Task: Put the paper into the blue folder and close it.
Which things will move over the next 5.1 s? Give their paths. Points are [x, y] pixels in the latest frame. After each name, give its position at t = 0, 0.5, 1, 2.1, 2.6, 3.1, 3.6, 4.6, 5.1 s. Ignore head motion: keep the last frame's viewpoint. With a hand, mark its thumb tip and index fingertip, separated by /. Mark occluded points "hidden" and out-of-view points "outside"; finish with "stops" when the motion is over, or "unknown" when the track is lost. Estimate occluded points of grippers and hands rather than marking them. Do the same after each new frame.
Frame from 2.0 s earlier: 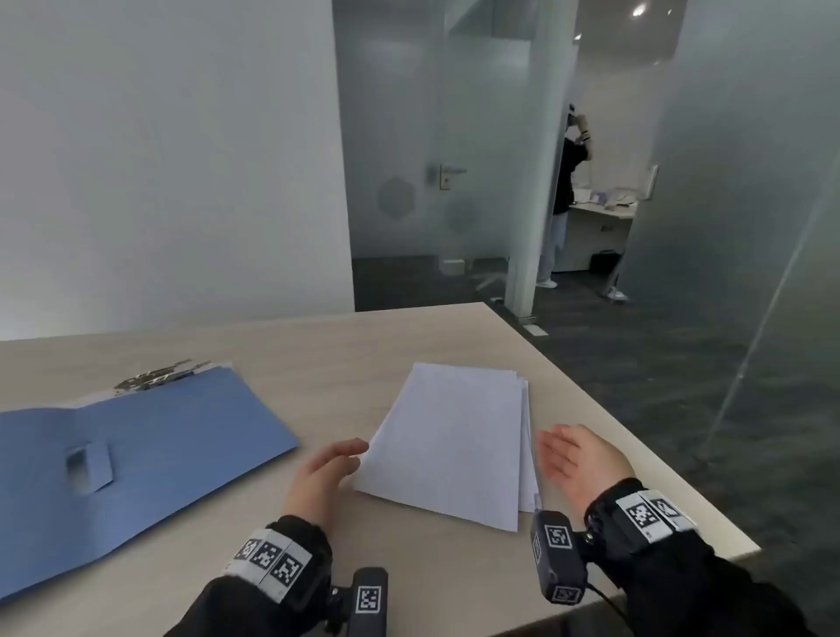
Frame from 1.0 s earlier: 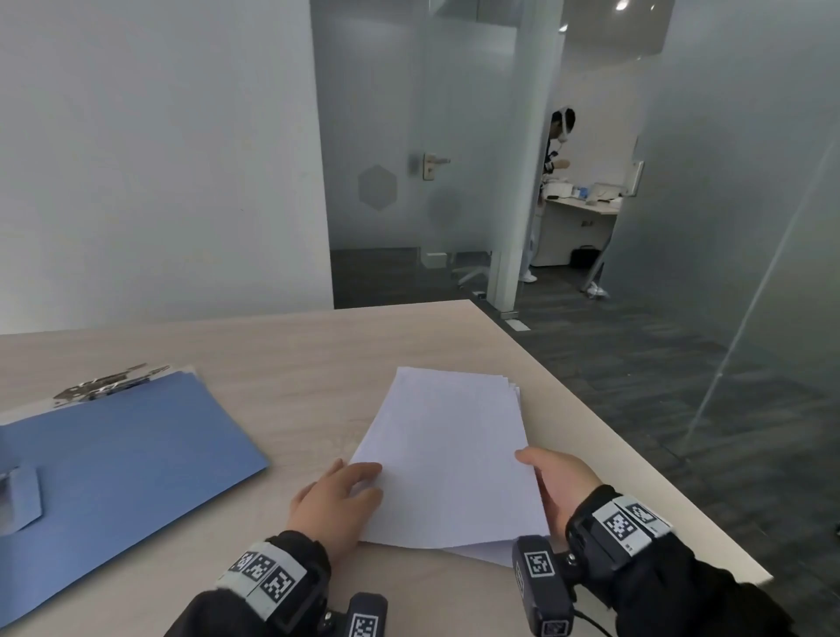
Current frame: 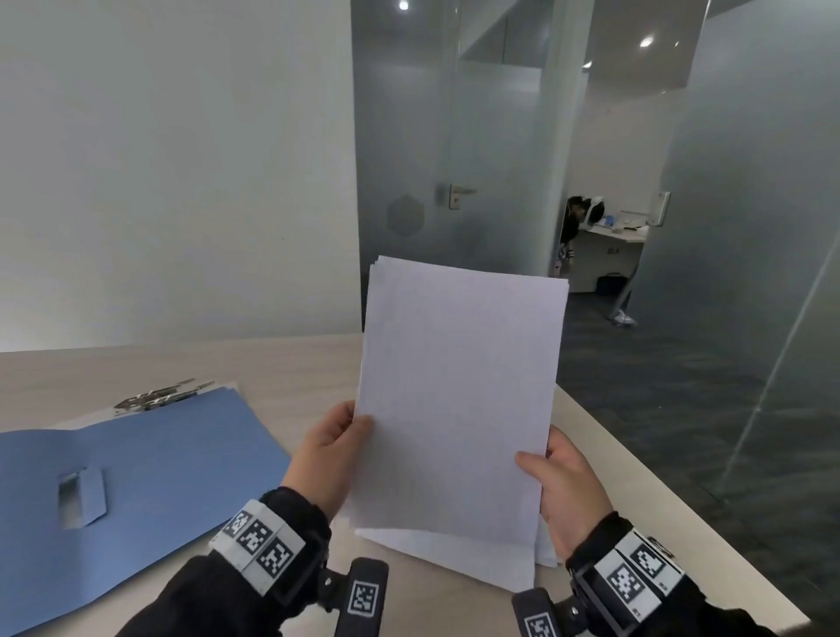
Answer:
white paper sheets: [457, 401] [397, 427] [228, 461] [162, 475] [216, 480] [215, 493] [218, 491] hidden hidden
blue folder: [94, 496] [94, 496] [94, 496] [78, 504] [129, 498] [130, 500] [164, 492] [240, 459] [223, 487]
left hand: [365, 419]/[385, 416] [314, 476]/[339, 468] outside/[46, 636] [9, 564]/[23, 553] [50, 583]/[66, 551] [69, 589]/[82, 548] [105, 540]/[124, 539] [57, 527]/[53, 504] [37, 501]/[39, 534]
right hand: [518, 460]/[504, 432] [468, 481]/[448, 467] [301, 471]/[284, 469] [238, 491]/[223, 487] [281, 498]/[274, 496] [275, 505]/[265, 501] [266, 505]/[264, 499] [307, 477]/[279, 461] [305, 482]/[274, 465]

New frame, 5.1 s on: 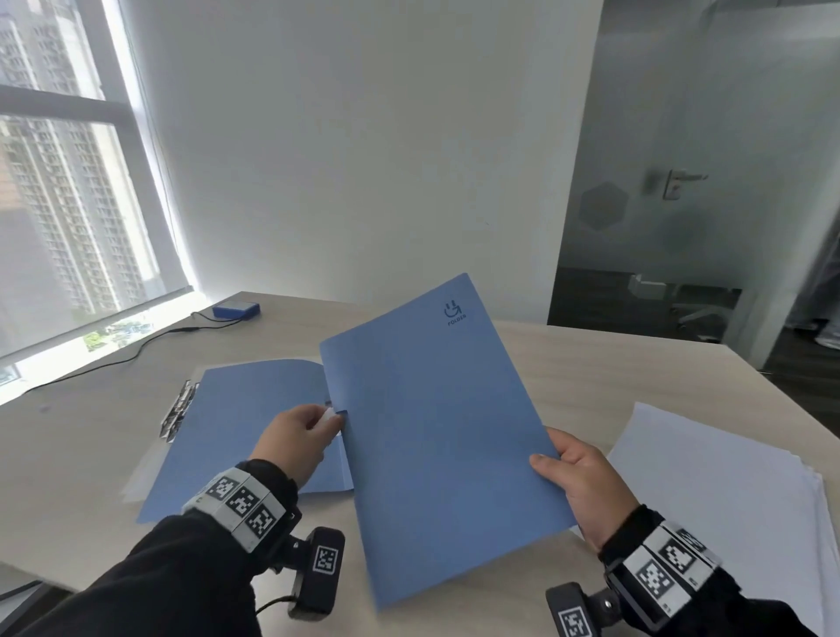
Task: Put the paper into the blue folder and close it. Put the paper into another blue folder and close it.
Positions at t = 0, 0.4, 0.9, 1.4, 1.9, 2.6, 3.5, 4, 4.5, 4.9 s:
blue folder: [440, 440] [438, 450] [509, 392] [542, 369] [576, 378] stops
white paper sheets: hidden hidden hidden hidden [680, 517] [680, 517] [697, 528] [699, 535] [737, 517] [748, 450]
left hand: [340, 409]/[339, 433] [374, 450]/[375, 426] [409, 428]/[415, 428] [435, 456]/[448, 458] [534, 473]/[552, 466] [634, 501]/[616, 462] [637, 505]/[661, 496] [638, 504]/[662, 494] [641, 509]/[645, 483] [689, 416]/[663, 391]
right hand: [533, 460]/[507, 436] [521, 467]/[501, 445] [595, 443]/[586, 426] [609, 389]/[594, 395] [715, 468]/[700, 467] outside outside/[830, 572] [827, 566]/[816, 581] outside outside

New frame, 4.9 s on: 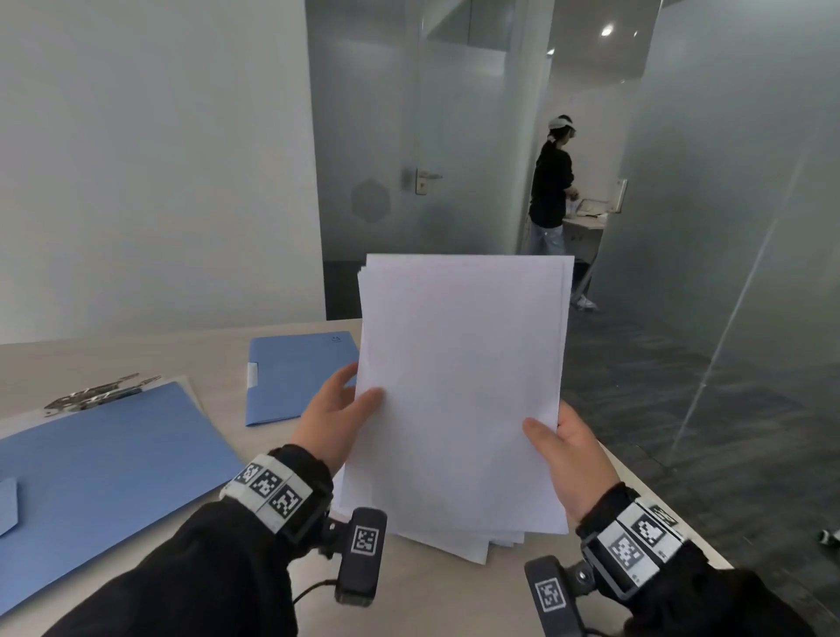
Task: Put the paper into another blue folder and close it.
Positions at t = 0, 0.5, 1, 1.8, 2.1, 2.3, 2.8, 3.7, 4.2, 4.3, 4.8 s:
white paper sheets: [459, 394] [462, 405] [401, 390] [286, 419] [248, 460] [213, 473] [208, 480] [214, 493] [247, 556] hidden hidden
blue folder: [85, 479] [85, 479] [85, 479] [1, 549] outside outside outside [87, 488] [134, 513] [114, 528] [111, 474]
left hand: [381, 387]/[370, 368] [384, 417]/[402, 405] [324, 425]/[345, 426] [91, 572]/[134, 524] outside/[10, 547] outside outside [15, 579]/[39, 578] [9, 611]/[23, 548] outside outside
right hand: [527, 422]/[516, 400] [503, 434]/[499, 425] [457, 449]/[445, 441] [307, 456]/[289, 452] [260, 494]/[248, 499] [223, 506]/[219, 508] [210, 519]/[207, 518] [210, 525]/[204, 517] [221, 486]/[209, 509] [243, 469]/[222, 498] [207, 493]/[188, 479]

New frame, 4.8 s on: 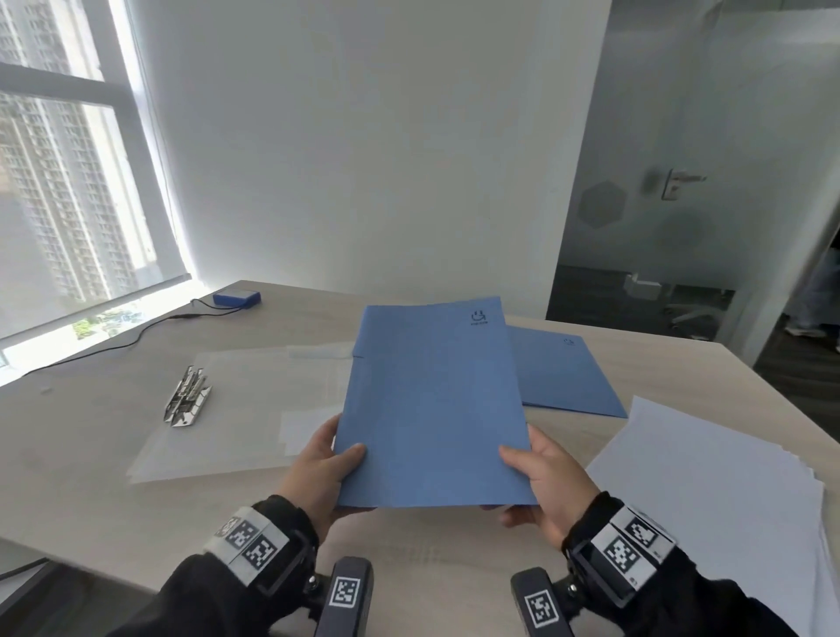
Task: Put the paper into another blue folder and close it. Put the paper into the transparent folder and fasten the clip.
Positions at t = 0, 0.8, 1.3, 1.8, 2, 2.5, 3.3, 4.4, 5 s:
blue folder: [436, 405] [431, 426] [442, 427] [513, 382] [554, 355] [546, 365] stops
white paper sheets: hidden hidden hidden hidden hidden hidden [709, 504] [739, 538] [745, 540]
left hand: [366, 449]/[365, 416] [333, 400]/[336, 421] [371, 412]/[380, 402] [429, 406]/[434, 407] [448, 424]/[460, 423] [460, 435]/[473, 436] [618, 473]/[609, 439] [623, 492]/[647, 477] [638, 500]/[645, 474]
right hand: [501, 446]/[486, 429] [520, 450]/[497, 428] [529, 452]/[507, 430] [604, 420]/[594, 399] [628, 406]/[624, 387] [619, 389]/[610, 393] outside outside outside

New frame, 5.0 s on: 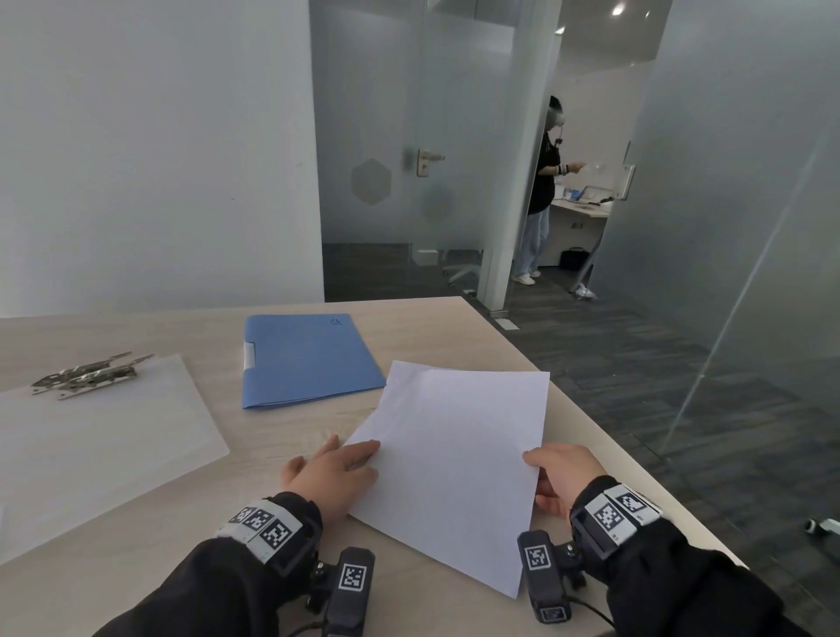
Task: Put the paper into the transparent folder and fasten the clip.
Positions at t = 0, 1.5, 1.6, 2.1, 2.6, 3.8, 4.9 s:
white paper sheets: [457, 466] [491, 395] [488, 396] [405, 378] [269, 418] outside outside
transparent folder with metal clips: [85, 447] [85, 447] [85, 447] [85, 447] outside [41, 531] [115, 498]
left hand: [373, 468]/[382, 439] [402, 395]/[424, 387] [404, 403]/[423, 388] [333, 418]/[353, 417] outside outside outside
right hand: [529, 462]/[519, 465] [546, 416]/[538, 401] [544, 420]/[534, 404] [479, 431]/[462, 418] [346, 443]/[327, 431] outside [25, 583]/outside

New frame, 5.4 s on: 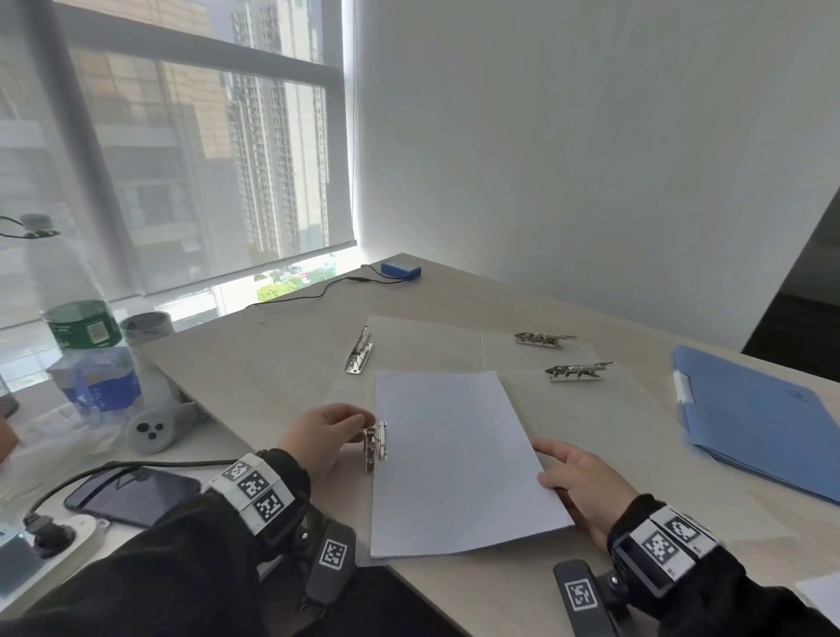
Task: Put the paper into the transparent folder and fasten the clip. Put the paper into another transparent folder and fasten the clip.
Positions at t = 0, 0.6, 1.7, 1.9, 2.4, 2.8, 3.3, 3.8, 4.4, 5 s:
transparent folder with metal clips: [541, 447] [544, 445] [500, 439] stops
white paper sheets: [822, 595] [822, 595] [822, 595] [822, 595] [822, 595] [822, 595] outside outside outside outside
left hand: [360, 418]/[374, 421] [376, 452]/[369, 419] [560, 499]/[577, 506] [707, 545]/[736, 565] outside outside outside outside outside outside
right hand: [544, 485]/[520, 451] [542, 484]/[519, 447] [641, 506]/[628, 490] outside/[811, 565] outside outside outside outside outside outside

